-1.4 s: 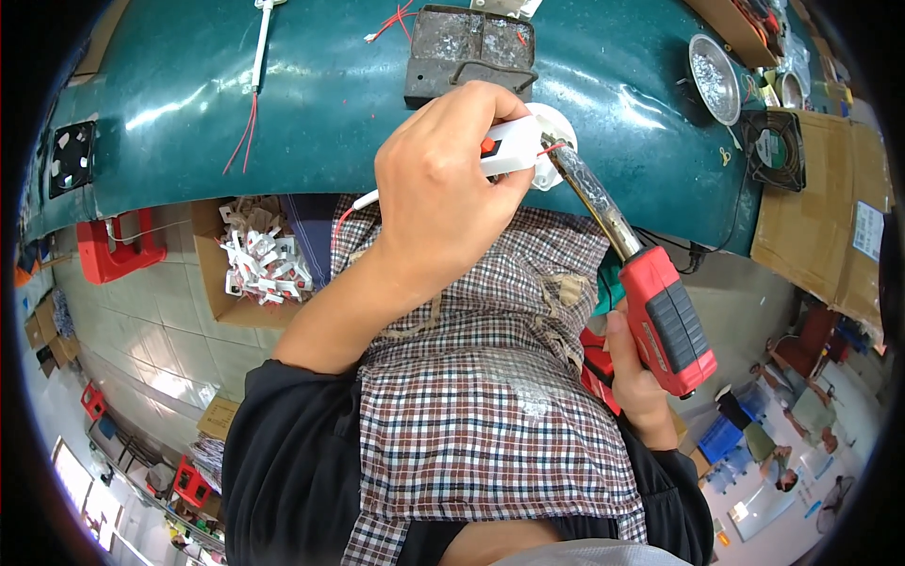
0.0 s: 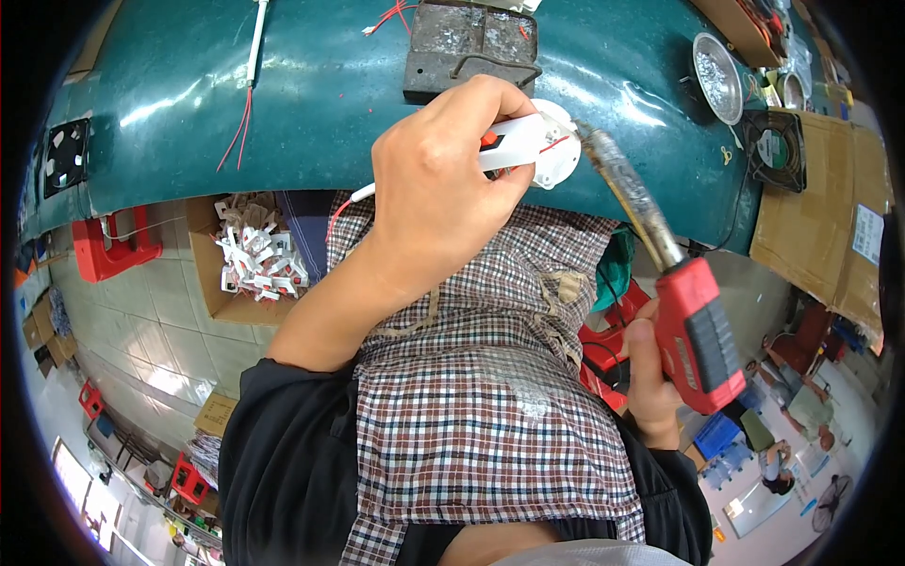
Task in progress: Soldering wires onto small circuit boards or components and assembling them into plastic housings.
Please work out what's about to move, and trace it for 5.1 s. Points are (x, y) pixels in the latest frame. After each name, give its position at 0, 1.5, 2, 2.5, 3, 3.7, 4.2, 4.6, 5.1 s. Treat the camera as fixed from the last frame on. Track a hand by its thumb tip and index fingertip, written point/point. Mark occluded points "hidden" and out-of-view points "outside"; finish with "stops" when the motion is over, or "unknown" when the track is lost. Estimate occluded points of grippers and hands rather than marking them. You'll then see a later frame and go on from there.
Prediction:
red soldering gun: (687, 301) (671, 154) (701, 206) (696, 298) (692, 290) (698, 291) (697, 289) (775, 280) (763, 140)
white housing with stem and red wires: hidden (487, 107) (496, 115) (501, 119) (505, 120) (505, 121) (507, 123) (508, 124) (501, 119)
right hand: (623, 328)/(634, 309) (568, 168)/(615, 134) (628, 220)/(658, 185) (649, 328)/(663, 307) (650, 316)/(665, 300) (661, 317)/(676, 305) (661, 318)/(676, 305) (716, 290)/(731, 271) (697, 142)/(708, 131)

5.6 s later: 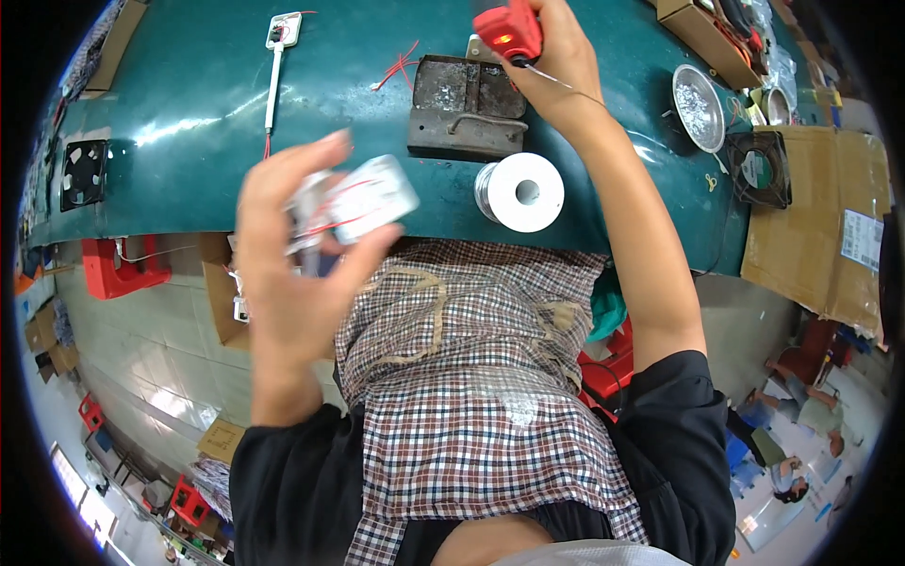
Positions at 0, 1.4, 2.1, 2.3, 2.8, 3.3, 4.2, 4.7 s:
red soldering gun: (509, 28) (557, 142) (663, 203) (648, 207) (658, 252) (663, 243) (651, 313) (649, 312)
white housing with stem and red wires: (279, 54) (369, 144) (508, 210) (513, 214) (476, 264) (466, 226) (485, 182) (491, 181)
small white circuit plate: (481, 48) hidden (554, 209) (549, 204) (531, 191) stops
left hand: (382, 230)/(343, 146) (391, 172)/(374, 116) (469, 249)/(488, 194) (474, 260)/(503, 212) (519, 305)/(505, 270) (509, 237)/(485, 211) (509, 190)/(491, 168) (510, 189)/(497, 164)
right hand: (497, 39)/(523, 5) (533, 179)/(585, 146) (518, 237)/(578, 187) (527, 246)/(580, 196) (550, 285)/(590, 238) (581, 267)/(610, 223) (600, 337)/(612, 322) (606, 334)/(614, 321)

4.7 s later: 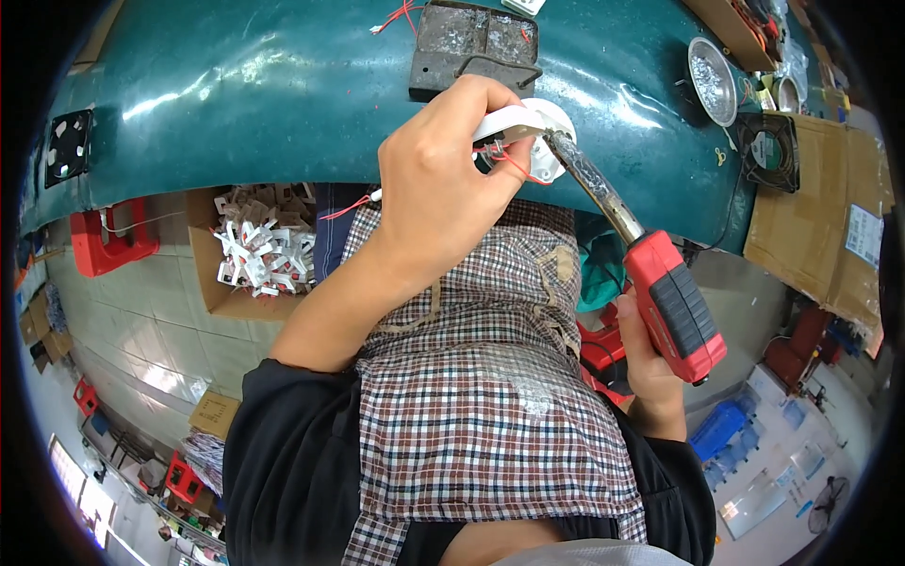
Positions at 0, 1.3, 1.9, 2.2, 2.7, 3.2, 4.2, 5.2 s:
red soldering gun: (662, 280) (664, 173) (684, 170) (657, 157) (688, 185) (727, 283) (689, 283) (687, 285)
white housing with stem and red wires: (502, 129) (518, 95) (498, 95) (489, 114) (492, 122) (502, 131) stops
left hand: (522, 138)/(510, 110) (525, 118)/(529, 82) (530, 142)/(536, 134) (527, 151)/(518, 143) (531, 159)/(518, 152) (530, 164)/(526, 153) (538, 166)/(535, 156) (536, 169)/(533, 158)
right hand: (616, 301)/(626, 287) (534, 186)/(595, 142) (560, 169)/(600, 137) (570, 168)/(631, 140) (593, 206)/(621, 173) (658, 319)/(674, 279) (656, 319)/(668, 301) (654, 317)/(670, 302)

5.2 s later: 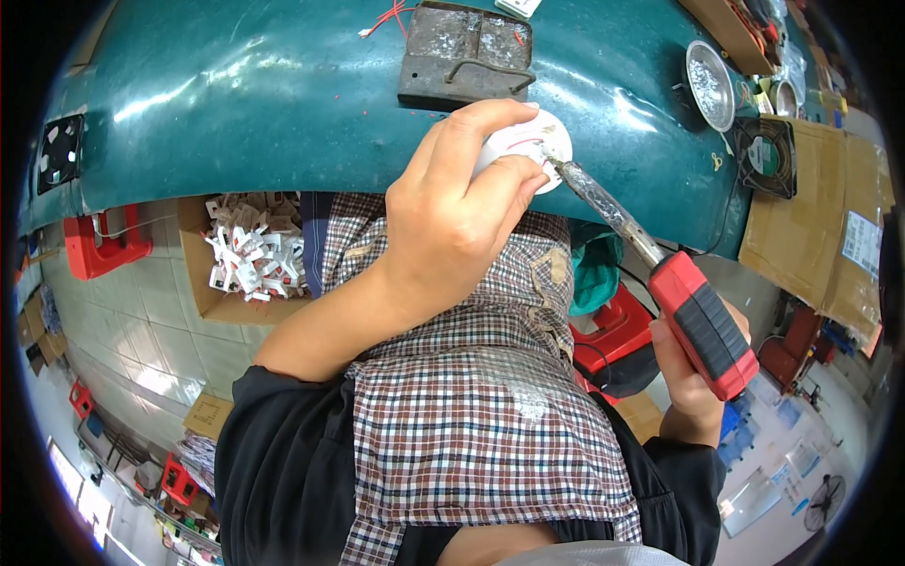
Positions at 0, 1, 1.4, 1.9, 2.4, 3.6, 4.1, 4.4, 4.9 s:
red soldering gun: (684, 297) (727, 192) (714, 186) stops
white housing with stem and red wires: (495, 143) (476, 131) (467, 110) (425, 96) (138, 240) hidden hidden hidden hidden
small white circuit plate: (537, 150) (537, 150) (546, 146) (469, 72) hidden hidden hidden hidden hidden
white stemmed housing with red switch: hidden hidden hidden hidden hidden hidden (574, 262) (605, 275) (807, 408)
left hand: (532, 176)/(528, 166) (523, 173)/(512, 163) (510, 152)/(500, 146) (423, 64)/(410, 76) (130, 245)/(130, 230) (174, 247)/(171, 240) (193, 221)/(197, 214) (216, 203)/(217, 195) (233, 200)/(233, 199)
right hand: (650, 326)/(666, 311) (732, 191)/(695, 188) (709, 236)/(692, 258) (574, 246)/(567, 242) (553, 220)/(554, 218) (516, 214)/(518, 212) (604, 253)/(610, 241) (640, 267)/(644, 255) (774, 445)/(773, 447)

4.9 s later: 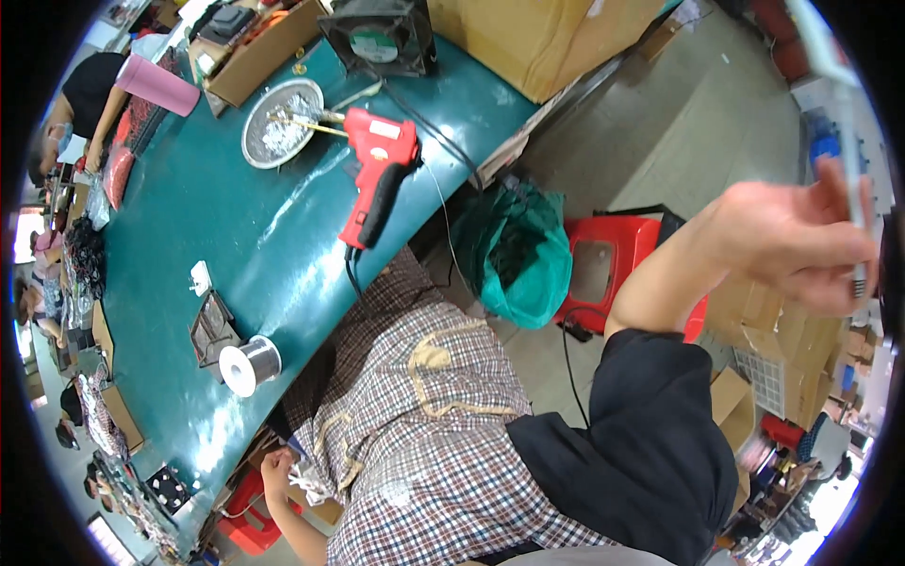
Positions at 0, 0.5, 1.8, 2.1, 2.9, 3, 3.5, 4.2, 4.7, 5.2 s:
white spool of solder wire: (249, 365) (249, 365) (249, 365) (249, 365) (249, 365) (249, 365) (249, 365) (249, 365) (270, 347) (246, 332)
white stemmed housing with black switch: hidden hidden hidden hidden (505, 280) (521, 266) (588, 251) (238, 408) (257, 375) (265, 363)
left hand: (285, 453)/(287, 452) (297, 457)/(297, 453) (270, 503)/(271, 502) (267, 503)/(269, 500) (286, 473)/(289, 470) (289, 471)/(292, 468) (309, 476)/(315, 469) (229, 410)/(233, 381) (245, 374)/(252, 351) (252, 361)/(257, 338)

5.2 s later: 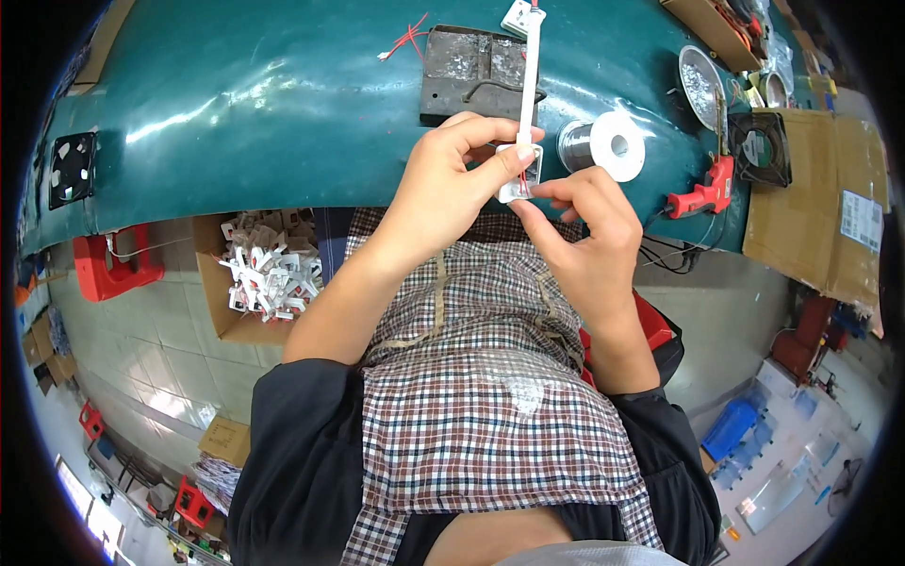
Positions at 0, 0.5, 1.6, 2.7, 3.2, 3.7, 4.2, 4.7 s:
red soldering gun: (714, 188) (714, 188) (722, 188) (636, 304) (634, 297) (644, 299) (654, 300) (656, 304)
white stemmed housing with black switch: (520, 161) (504, 148) (510, 148) (514, 149) (516, 146) (515, 145) (515, 144) (507, 155)
left hand: (524, 148)/(532, 133) (500, 156)/(494, 139) (501, 173)/(498, 168) (495, 175)/(503, 168) (505, 177)/(504, 168) unknown
right hand: (526, 206)/(544, 196) (526, 183)/(534, 176) (723, 206)/(715, 198) (585, 337)/(596, 313) (585, 329)/(594, 309) (592, 326)/(602, 307) (606, 321)/(611, 311) (609, 323)/(614, 313)

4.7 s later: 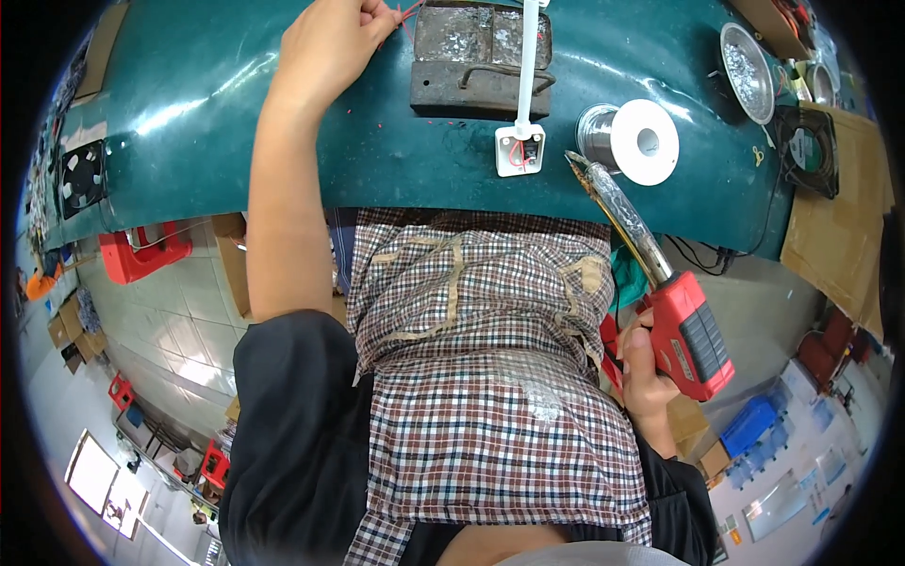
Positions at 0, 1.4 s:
short red wire: (404, 14) (513, 207)
left hand: (384, 18)/(363, 21) (511, 203)/(513, 201)

